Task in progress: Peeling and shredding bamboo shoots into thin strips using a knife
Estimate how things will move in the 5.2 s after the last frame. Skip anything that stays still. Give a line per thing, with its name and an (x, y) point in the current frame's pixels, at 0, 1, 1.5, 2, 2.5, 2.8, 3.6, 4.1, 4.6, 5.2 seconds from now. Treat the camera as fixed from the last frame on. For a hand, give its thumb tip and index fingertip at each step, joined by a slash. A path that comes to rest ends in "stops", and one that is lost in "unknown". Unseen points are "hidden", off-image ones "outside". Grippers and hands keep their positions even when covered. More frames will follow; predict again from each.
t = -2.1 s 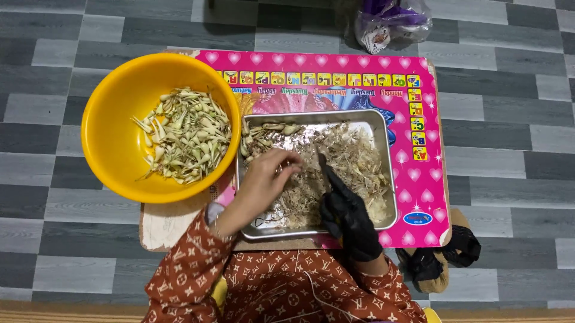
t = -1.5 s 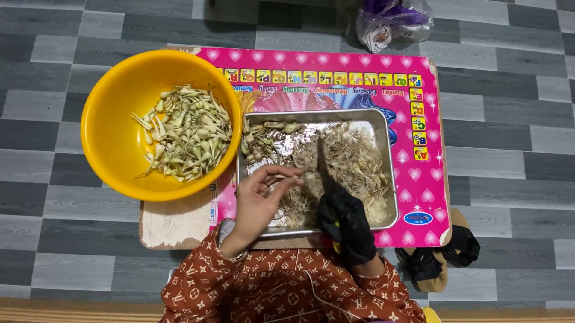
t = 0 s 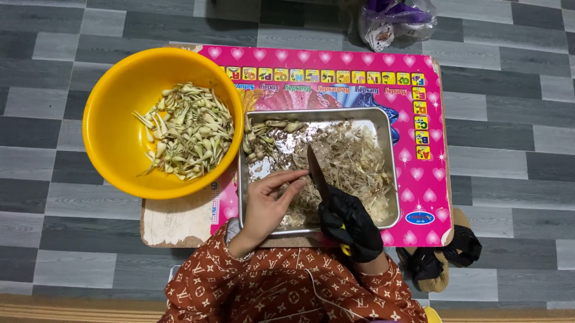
knife with yellow handle: (325, 193) (325, 197) (318, 205) (319, 203) (314, 201) (315, 203) (317, 204) (319, 203) (319, 205) (315, 209)
small pale shoot bulb: (305, 177) (308, 183) (309, 190) (305, 193) stops
left hand: (302, 183)/(307, 173) (304, 196)/(306, 178) (305, 202)/(311, 181) (306, 200)/(303, 184) (305, 200)/(303, 188) (305, 201)/(305, 186) (303, 202)/(306, 184) (305, 197)/(307, 178) (300, 197)/(305, 181) (303, 198)/(304, 185)
right hand: (331, 201)/(314, 186) (331, 204)/(319, 184) (319, 217)/(312, 192) (323, 219)/(315, 196) (326, 218)/(317, 199) (325, 216)/(317, 199) (322, 217)/(314, 203) (324, 213)/(316, 199) (321, 220)/(319, 184) (328, 215)/(323, 182)

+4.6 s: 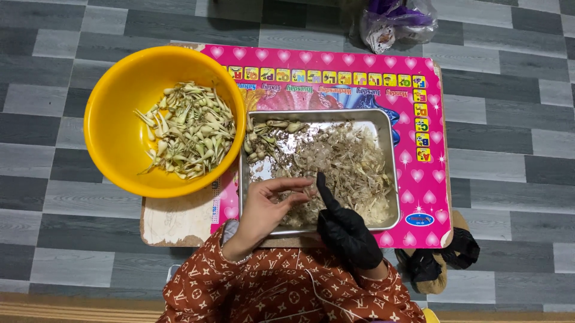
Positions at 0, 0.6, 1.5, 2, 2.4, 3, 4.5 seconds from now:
small pale shoot bulb: (309, 189) (305, 191) (303, 198) (300, 200) (302, 200) (306, 187) (307, 189)
left hand: (302, 197)/(308, 181) (305, 198)/(307, 185) (306, 203)/(312, 198) (304, 203)/(310, 199) (306, 200)/(308, 200) (305, 190)/(310, 187) (307, 199)/(310, 195)
right hand: (323, 220)/(321, 184) (330, 216)/(325, 182) (321, 226)/(317, 198) (311, 219)/(310, 202) (325, 224)/(317, 205) (328, 209)/(322, 187) (324, 218)/(320, 190)

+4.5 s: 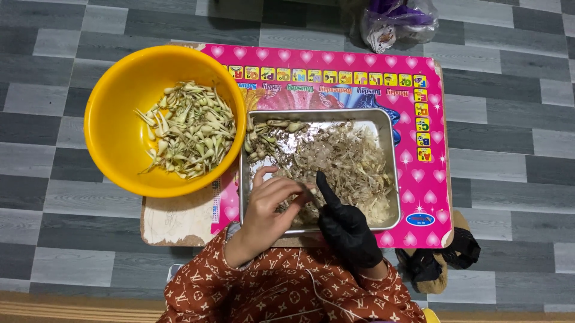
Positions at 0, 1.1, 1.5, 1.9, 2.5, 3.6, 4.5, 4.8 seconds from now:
knife with yellow handle: (319, 207) (318, 203) (319, 206) (323, 203) (333, 189) (326, 183) (319, 202) (320, 208)
small pale shoot bulb: hidden hidden hidden hidden hidden hidden (307, 197) (303, 183)
left hand: (307, 199)/(310, 195) (305, 199)/(305, 199) (305, 199)/(304, 200) (303, 199)/(305, 201) (250, 166)/(256, 161) (288, 172)/(286, 172) (306, 193)/(309, 180) (306, 188)/(307, 176)
right hand: (324, 218)/(321, 189) (323, 213)/(317, 212) (323, 214)/(319, 211) (328, 211)/(317, 189) (335, 199)/(325, 177) (328, 196)/(319, 174) (325, 211)/(313, 189) (322, 218)/(310, 194)

